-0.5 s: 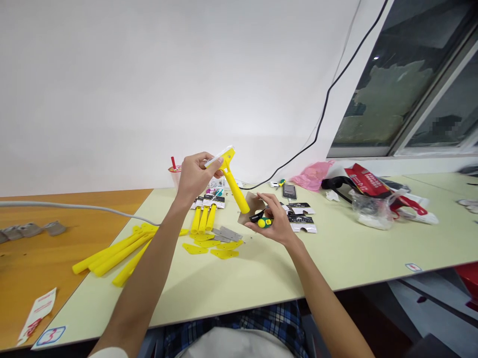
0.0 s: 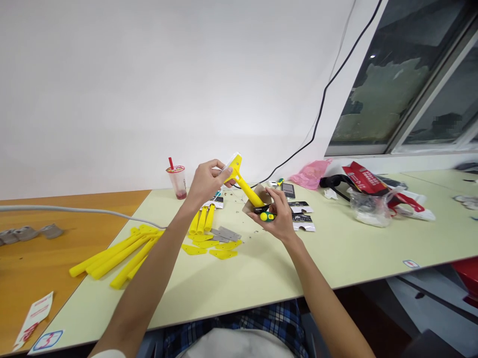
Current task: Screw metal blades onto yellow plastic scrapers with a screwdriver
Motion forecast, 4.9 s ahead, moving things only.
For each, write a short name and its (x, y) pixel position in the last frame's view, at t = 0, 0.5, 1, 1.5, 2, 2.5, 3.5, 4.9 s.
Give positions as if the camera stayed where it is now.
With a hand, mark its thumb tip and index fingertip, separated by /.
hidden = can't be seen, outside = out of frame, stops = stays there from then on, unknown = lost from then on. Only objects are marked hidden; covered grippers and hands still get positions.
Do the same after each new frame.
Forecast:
green and yellow screwdriver: (267, 216) (270, 210) (281, 203) (279, 204) (272, 206) (270, 209) stops
black and white cardboard sleeve: (256, 203) (254, 201) (261, 193) (262, 192) (258, 192) (253, 196) (252, 200) (244, 209)
left hand: (238, 167)/(227, 174) (242, 167)/(228, 174) (241, 165)/(228, 172) (240, 164)/(229, 172) (238, 161)/(228, 170) (235, 158)/(224, 168) (235, 158)/(225, 169) (240, 163)/(230, 173)
right hand: (250, 212)/(264, 188) (256, 206)/(264, 187) (262, 197)/(275, 186) (261, 196)/(274, 197) (258, 197)/(266, 202) (255, 201)/(264, 206) (252, 206)/(261, 208) (251, 210)/(260, 206)

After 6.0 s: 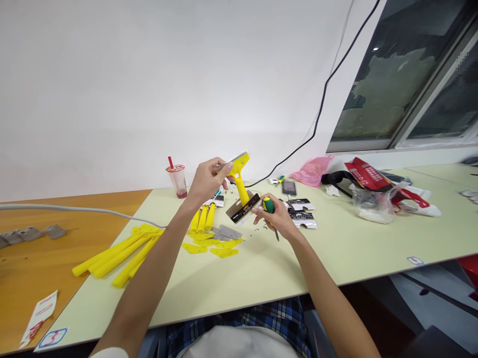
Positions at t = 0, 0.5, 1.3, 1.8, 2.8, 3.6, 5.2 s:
yellow scraper with metal blade: (240, 181) (240, 181) (240, 181) (238, 182) (238, 177) (241, 180) (239, 170)
green and yellow screwdriver: (270, 208) (270, 208) (269, 208) (270, 208) (270, 208) (267, 209) (297, 196)
black and white cardboard sleeve: (244, 208) (244, 207) (244, 207) (243, 206) (247, 203) (248, 203) (275, 205)
left hand: (240, 163)/(231, 172) (240, 163)/(231, 172) (242, 163)/(232, 172) (237, 162)/(228, 172) (235, 158)/(226, 170) (237, 159)/(226, 171) (232, 154)/(225, 165)
right hand: (251, 209)/(260, 204) (251, 209)/(259, 204) (251, 209)/(261, 204) (250, 212)/(260, 204) (252, 210)/(259, 199) (249, 213)/(251, 204) (283, 201)/(296, 200)

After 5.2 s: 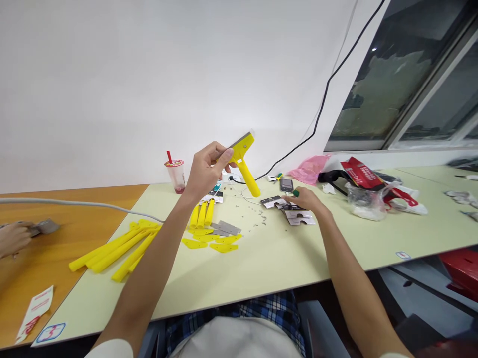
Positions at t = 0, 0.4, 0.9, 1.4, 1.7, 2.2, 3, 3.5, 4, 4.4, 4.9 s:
yellow scraper with metal blade: (243, 166) (249, 166) (254, 162) (257, 176) (257, 179) (261, 203) (264, 212) (253, 205) (253, 191) (261, 194) (260, 194)
green and yellow screwdriver: (296, 194) (284, 196) (295, 198) (285, 203) (289, 204) (293, 204) (290, 203) (290, 200) (274, 212) (298, 203) (296, 204)
black and white cardboard sleeve: (273, 202) (272, 201) (280, 186) (264, 190) (265, 191) (262, 192) (260, 197) (256, 187) (250, 169) (239, 189) (239, 187)
left hand: (237, 150)/(229, 161) (243, 168)/(242, 169) (244, 169)/(245, 168) (250, 170)/(243, 170) (250, 173)/(242, 174) (259, 190)/(255, 193) (264, 195)/(255, 200) (254, 189)/(257, 173) (250, 170)/(245, 165) (236, 182)/(240, 184) (233, 174)/(241, 181)
right hand: (282, 198)/(294, 197) (275, 204)/(283, 200) (279, 195)/(281, 192) (276, 205)/(273, 205) (272, 204)/(274, 205) (268, 204)/(277, 202) (267, 201)/(279, 202) (268, 195)/(281, 194) (254, 216)/(251, 214) (277, 202)/(281, 195) (279, 202)/(281, 196)

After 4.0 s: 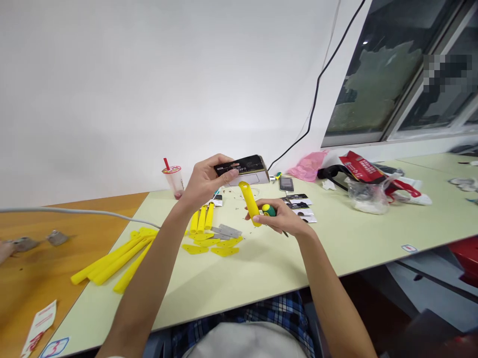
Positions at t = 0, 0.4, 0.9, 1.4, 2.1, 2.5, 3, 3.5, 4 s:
yellow scraper with metal blade: (247, 193) (256, 195) (255, 195) (243, 203) (250, 212) (262, 215) (238, 215) (222, 214) (224, 214)
green and yellow screwdriver: (270, 212) (294, 201) (292, 203) (269, 222) (271, 224) (278, 219) (247, 216) (228, 218) (245, 228)
black and white cardboard sleeve: (242, 171) (234, 191) (234, 190) (229, 186) (240, 190) (253, 202) (235, 200) (224, 199) (225, 200)
left hand: (241, 172)/(237, 168) (229, 184)/(233, 186) (226, 177)/(236, 183) (233, 181)/(236, 179) (242, 188)/(245, 187) (247, 216)/(258, 204) (222, 206)/(237, 203) (208, 207)/(224, 201) (213, 213)/(226, 209)
right hand: (251, 217)/(249, 216) (273, 202)/(277, 195) (275, 201)/(277, 195) (251, 226)/(262, 224) (254, 229)/(258, 223) (265, 222)/(266, 221) (236, 216)/(235, 208) (216, 222)/(217, 214) (234, 230)/(235, 229)

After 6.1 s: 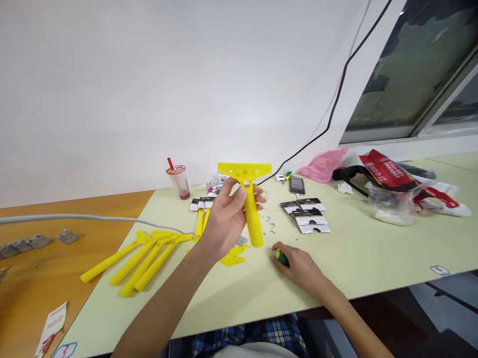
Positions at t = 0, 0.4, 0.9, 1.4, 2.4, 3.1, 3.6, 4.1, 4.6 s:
green and yellow screwdriver: (283, 259) (283, 261) (240, 238) (247, 228) (265, 181) (321, 189) (303, 184) (301, 190) (304, 193)
yellow plastic scraper body: (249, 197) (243, 189) (206, 200) (219, 212) (238, 206) (228, 169) (227, 172) (228, 174) (231, 184)
flat metal blade: hidden hidden (227, 244) (241, 239) (241, 183) (229, 147) (229, 150) (230, 152) (235, 160)
left hand: (247, 189)/(245, 182) (243, 181)/(239, 174) (207, 194)/(207, 184) (221, 202)/(220, 199) (246, 181)/(243, 191) (228, 145)/(229, 160) (226, 146)/(228, 163) (229, 149)/(229, 164) (234, 158)/(232, 173)
right hand: (273, 254)/(273, 252) (274, 255)/(273, 252) (235, 242)/(237, 238) (244, 234)/(246, 234) (244, 182)/(257, 189) (322, 193)/(317, 188) (307, 190)/(296, 181) (308, 193)/(295, 191) (309, 200)/(297, 195)

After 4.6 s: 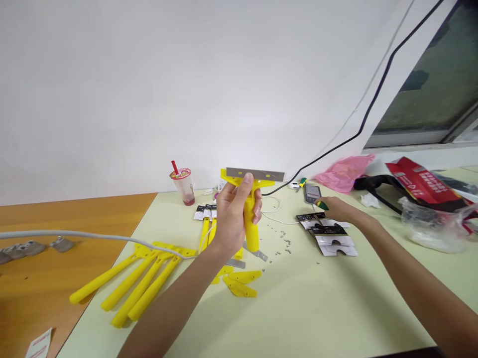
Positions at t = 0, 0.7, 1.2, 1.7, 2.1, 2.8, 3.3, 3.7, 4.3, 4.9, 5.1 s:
green and yellow screwdriver: (322, 205) (267, 252) (246, 277) (258, 272) (251, 284) (269, 254) (282, 188) (268, 204) (261, 212) (252, 221) (249, 222)
yellow plastic scraper body: (249, 206) (231, 250) (218, 242) (214, 242) (217, 244) (220, 246) (228, 254) (231, 259) (233, 263) (234, 266) (235, 267)
flat metal blade: (255, 175) (231, 221) (215, 216) (210, 216) (213, 217) (217, 218) (227, 224) (230, 227) (232, 230) (233, 234) (233, 236)
yellow plastic cover plate: (246, 276) (246, 276) (246, 276) (252, 274) (246, 276) (256, 245) (268, 189) (254, 208) (240, 213) (238, 233) (237, 232)
left hand: (255, 174)/(249, 190) (236, 219)/(229, 232) (220, 215)/(214, 225) (214, 212)/(210, 224) (218, 214)/(213, 225) (222, 216)/(216, 227) (232, 223)/(227, 233) (235, 226)/(231, 236) (237, 229)/(236, 237) (240, 236)/(239, 242) (238, 236)/(238, 243)
right hand: (329, 213)/(313, 206) (256, 262)/(261, 255) (241, 289)/(240, 279) (259, 287)/(253, 276) (245, 300)/(248, 283) (262, 262)/(260, 258) (257, 189)/(254, 191) (247, 206)/(249, 214) (247, 217)/(245, 216) (240, 228)/(242, 231) (238, 228)/(242, 232)

